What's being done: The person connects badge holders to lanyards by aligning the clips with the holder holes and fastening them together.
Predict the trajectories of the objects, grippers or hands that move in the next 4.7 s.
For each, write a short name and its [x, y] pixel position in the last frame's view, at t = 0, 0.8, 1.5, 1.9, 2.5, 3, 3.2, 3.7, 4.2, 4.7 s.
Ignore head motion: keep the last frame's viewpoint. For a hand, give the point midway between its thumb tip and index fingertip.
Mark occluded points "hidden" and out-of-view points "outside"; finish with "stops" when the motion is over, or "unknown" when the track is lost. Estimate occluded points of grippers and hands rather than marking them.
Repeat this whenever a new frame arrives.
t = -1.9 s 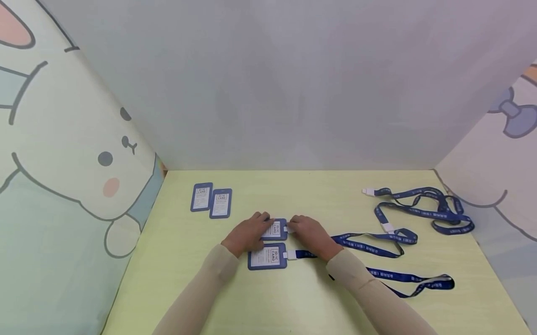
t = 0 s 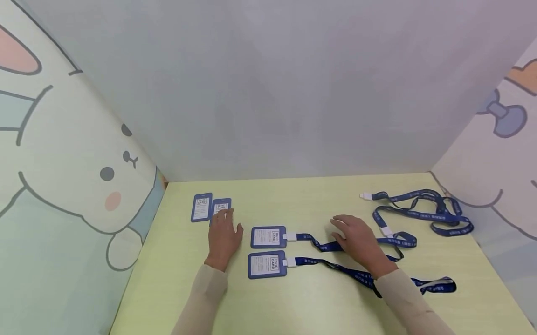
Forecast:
blue badge holder: [221, 208] [221, 208] [221, 208] [222, 209] [228, 210] [229, 212] stops
right hand: [334, 231] [365, 224] [379, 226] [385, 225] [387, 231] [385, 233] [384, 232] [382, 236] [381, 234] [376, 235]

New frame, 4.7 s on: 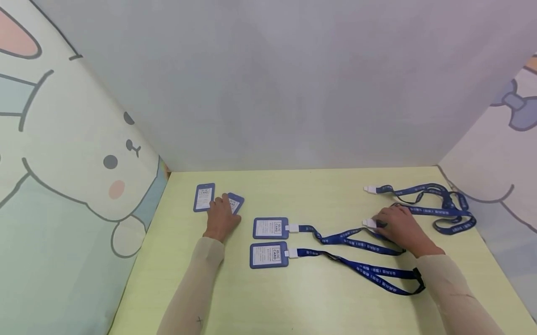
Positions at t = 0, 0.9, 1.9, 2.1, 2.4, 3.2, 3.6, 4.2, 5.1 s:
blue badge holder: [233, 205] [261, 204] [268, 208] [270, 209] [275, 211] [280, 214] [282, 215] stops
blue lanyard with white clip: [432, 212] [420, 214] [402, 214] [397, 214] [387, 213] [380, 213] [378, 213] stops
left hand: [229, 209] [258, 209] [264, 211] [266, 213] [271, 215] [276, 219] [279, 221] [280, 223] [282, 226]
right hand: [379, 229] [358, 216] [327, 215] [322, 216] [315, 215] [310, 214] stops

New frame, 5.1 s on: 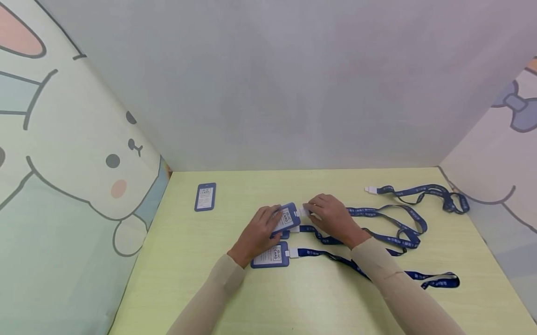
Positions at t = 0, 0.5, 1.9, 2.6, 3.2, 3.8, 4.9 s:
blue badge holder: [284, 218] [285, 219] [277, 211] [273, 207] stops
blue lanyard with white clip: [375, 213] [375, 213] [370, 213] [370, 213] [369, 213] [369, 212] [363, 213]
left hand: [283, 225] [284, 226] [275, 215] [270, 209] [269, 210] [258, 206] [209, 201]
right hand: [307, 214] [307, 215] [300, 211] [294, 207] [292, 207] [299, 206] [362, 193]

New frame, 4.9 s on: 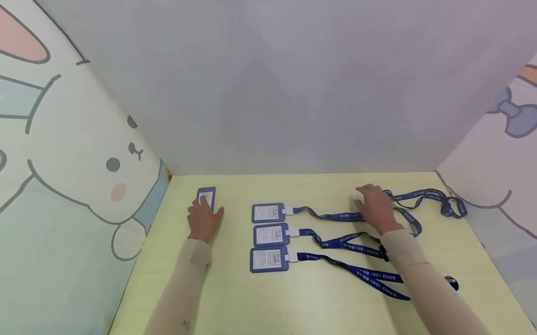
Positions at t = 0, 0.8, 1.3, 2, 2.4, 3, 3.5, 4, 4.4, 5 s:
blue badge holder: [205, 200] [206, 199] [206, 200] [210, 201] [211, 201] [218, 196] [230, 199] [245, 198] [250, 200] [258, 201]
left hand: [209, 205] [206, 205] [200, 204] [204, 210] [205, 214] [209, 208] [220, 207] [235, 204] [241, 204] [250, 205]
right hand: [360, 197] [375, 195] [376, 198] [376, 197] [376, 199] [377, 199] [376, 198] [376, 199] [377, 199] [358, 191]

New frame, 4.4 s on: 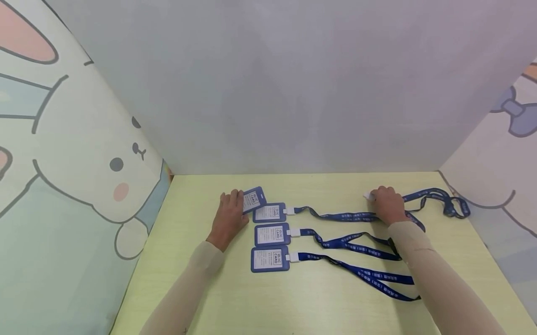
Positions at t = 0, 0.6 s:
blue lanyard with white clip: [425, 194] [414, 198]
right hand: [378, 199] [359, 191]

